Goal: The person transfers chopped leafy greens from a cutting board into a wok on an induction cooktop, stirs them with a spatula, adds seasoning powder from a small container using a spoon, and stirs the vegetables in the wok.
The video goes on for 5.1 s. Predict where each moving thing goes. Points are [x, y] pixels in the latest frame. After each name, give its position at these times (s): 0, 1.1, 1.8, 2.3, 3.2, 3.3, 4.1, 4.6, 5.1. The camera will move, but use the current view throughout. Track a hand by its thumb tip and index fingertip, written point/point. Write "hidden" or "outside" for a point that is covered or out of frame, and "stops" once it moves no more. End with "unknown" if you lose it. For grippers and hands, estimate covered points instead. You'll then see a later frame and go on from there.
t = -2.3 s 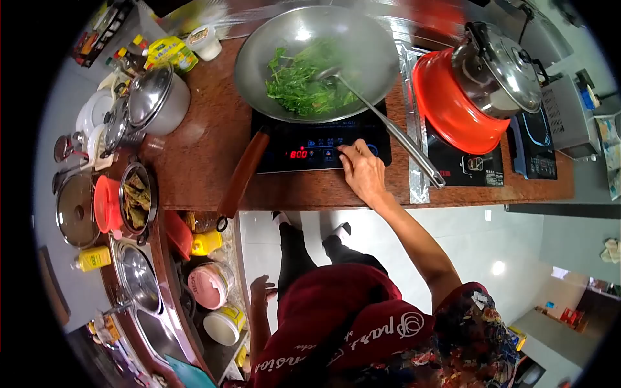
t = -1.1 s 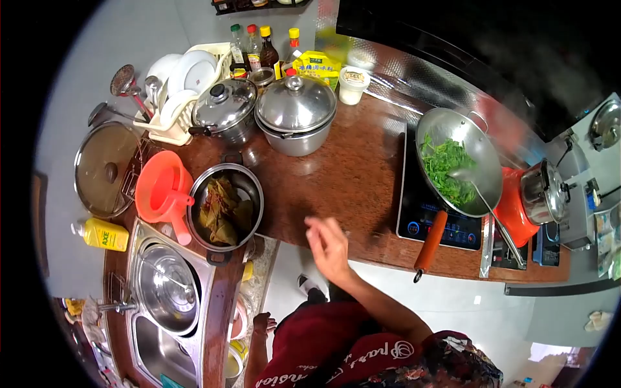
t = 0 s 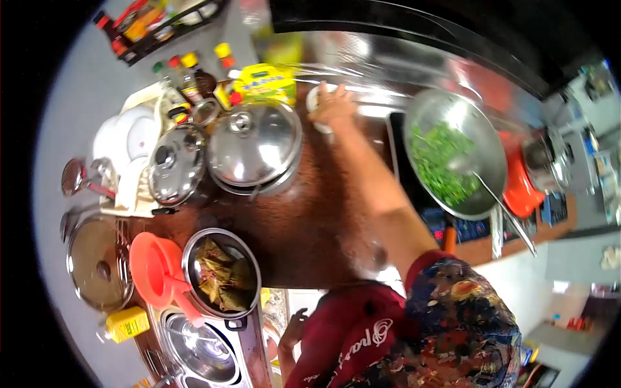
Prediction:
small plastic seasoning container: [323, 113] [300, 310] [351, 280] [368, 273] [379, 265] [382, 264] [392, 243] [400, 242] [380, 248]
round plastic lid with label: [323, 100] [358, 268] hidden hidden hidden hidden [392, 279] stops
white plastic spoon: hidden [307, 307] [370, 303] [398, 307] [417, 292] [419, 290] [434, 263] [481, 205] [490, 145]
left hand: [307, 320]/[307, 311] [287, 313]/[298, 298] [322, 274]/[356, 265] [347, 263]/[377, 259] [366, 253]/[392, 250] [371, 250]/[395, 248] [381, 235]/[403, 232] [394, 238]/[411, 229] [377, 248]/[391, 235]
right hand: [310, 119]/[324, 84] [343, 283]/[364, 245] [393, 305]/[384, 296] [427, 297]/[425, 297] [443, 294]/[446, 293] [442, 293]/[446, 291] [460, 241]/[463, 247] [505, 200]/[506, 203] [501, 152]/[499, 152]

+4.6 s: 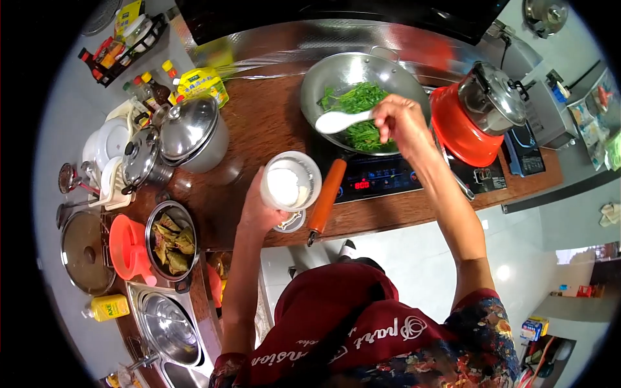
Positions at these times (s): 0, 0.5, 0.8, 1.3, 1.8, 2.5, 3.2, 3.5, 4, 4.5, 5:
small plastic seasoning container: [290, 181] [278, 192] [277, 192] [281, 192] [286, 204] [285, 198] [274, 195] [275, 198] [266, 223] [231, 246] [245, 230]
white plastic spoon: [343, 120] [383, 81] [382, 87] [360, 108] [288, 200] [292, 209] [388, 117] [386, 121] [253, 226] [217, 250] [243, 230]
left hand: [264, 167]/[287, 162] [258, 183]/[277, 174] [253, 182]/[276, 174] [252, 177]/[281, 170] [254, 182]/[282, 179] [255, 180]/[284, 179] [245, 186]/[270, 178] [251, 190]/[277, 180] [235, 206]/[262, 199] [205, 230]/[227, 226] [219, 214]/[240, 215]
right hand: [377, 111]/[378, 112] [398, 84]/[395, 84] [401, 91]/[398, 92] [390, 123]/[388, 123] [324, 208]/[320, 205] [317, 199]/[310, 201] [409, 127]/[408, 127] [397, 140]/[400, 144] [283, 224]/[273, 224] [241, 254]/[240, 252] [260, 216]/[259, 215]

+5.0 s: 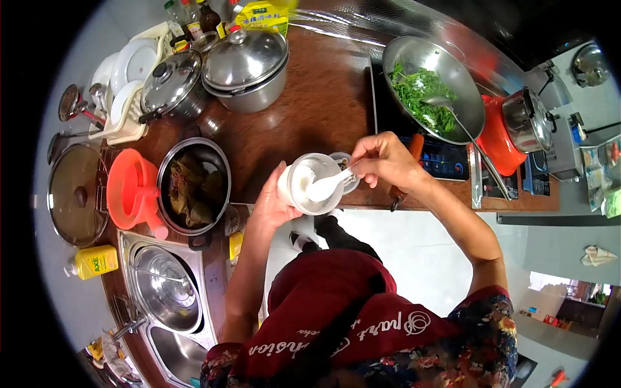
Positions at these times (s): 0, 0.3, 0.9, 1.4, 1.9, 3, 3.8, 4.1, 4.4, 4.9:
small plastic seasoning container: [311, 184] [323, 159] [329, 146] [287, 144] [273, 148] [309, 47] [304, 30] stops
round plastic lid with label: [343, 170] [343, 170] [343, 170] [343, 170] [333, 170] [311, 32] [304, 17] stops
white plastic spoon: [330, 183] [391, 135] [442, 88] [297, 139] [279, 139] hidden hidden hidden hidden hidden
left hand: [282, 161]/[306, 167] [302, 131]/[330, 136] [308, 118]/[336, 123] [270, 135]/[289, 126] [272, 155]/[264, 141] [307, 126]/[277, 112] [307, 136]/[289, 125] [385, 137]/[388, 140] [414, 160]/[415, 157] [411, 169]/[408, 168]
right hand: [356, 171]/[355, 170] [425, 130]/[424, 129] [462, 111]/[462, 109] [349, 136]/[343, 116] [355, 178]/[313, 175] [310, 47]/[316, 18] [475, 94]/[473, 78] [476, 169]/[479, 145] [503, 179]/[501, 161] [496, 164]/[494, 147]

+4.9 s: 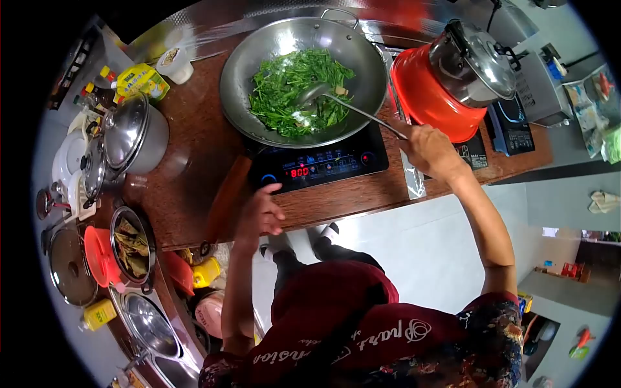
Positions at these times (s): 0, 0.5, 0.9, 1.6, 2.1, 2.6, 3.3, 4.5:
steel wok with wooden handle: [304, 82] [304, 82] [301, 81] [282, 83] stops
long metal spatula: [365, 115] [381, 109] [369, 90] [245, 72] [266, 102] [303, 73] [231, 70] [289, 99]
chopped leafy greens: [299, 93] [299, 93] [294, 91] [284, 90] [281, 93] [286, 97] [273, 106] [276, 101]
left hand: [263, 194]/[275, 187] [331, 198]/[324, 173] [209, 201]/[233, 191] [235, 200]/[257, 185] stops
right hand: [403, 145]/[394, 120] [416, 140]/[414, 123] [448, 107]/[435, 95] [340, 42]/[340, 33] [355, 92]/[362, 82] [370, 48]/[372, 40] [325, 69]/[322, 58] [367, 90]/[373, 83]

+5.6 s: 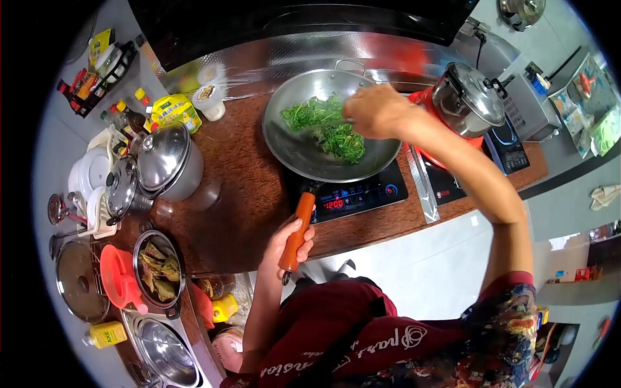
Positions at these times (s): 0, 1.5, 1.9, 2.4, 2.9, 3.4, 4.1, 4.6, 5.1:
long metal spatula: [343, 119] [388, 149] [357, 153] [387, 152] [387, 148] [376, 133] [360, 119] [373, 148] [356, 165]
right hand: [359, 123]/[352, 116] [434, 175]/[420, 159] [385, 176]/[377, 157] [430, 173]/[416, 159] [431, 172]/[419, 157] [403, 152]/[395, 136] [367, 133]/[367, 122] [407, 176]/[401, 158] [389, 187]/[383, 172]

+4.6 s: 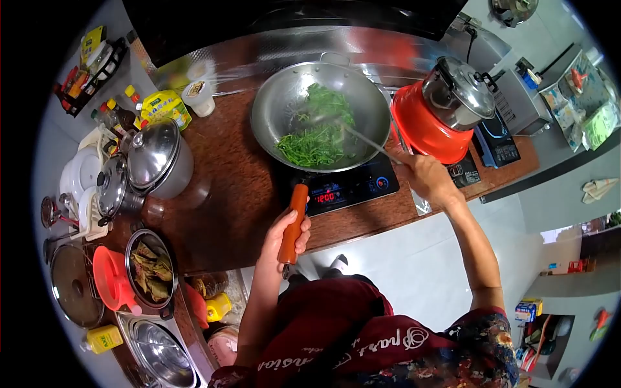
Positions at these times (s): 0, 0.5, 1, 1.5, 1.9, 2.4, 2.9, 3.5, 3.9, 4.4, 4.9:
long metal spatula: [364, 140] [347, 156] [367, 131] [382, 161] [371, 128] [387, 124] [355, 104] [335, 106] [389, 130] [344, 75] [371, 108]
chopped leafy greens: [317, 128] [320, 131] [317, 134] [317, 133] [318, 132] [314, 132] [306, 129] [309, 119] [311, 120] [297, 119] [308, 141]
right hand: [399, 167]/[392, 150] [381, 178]/[375, 163] [382, 147]/[379, 133] [418, 190]/[412, 172] [390, 159]/[390, 143] [440, 122]/[435, 122] [392, 84]/[373, 78] [361, 94]/[358, 86] [417, 107]/[407, 104] [363, 80]/[362, 75] [427, 96]/[414, 88]

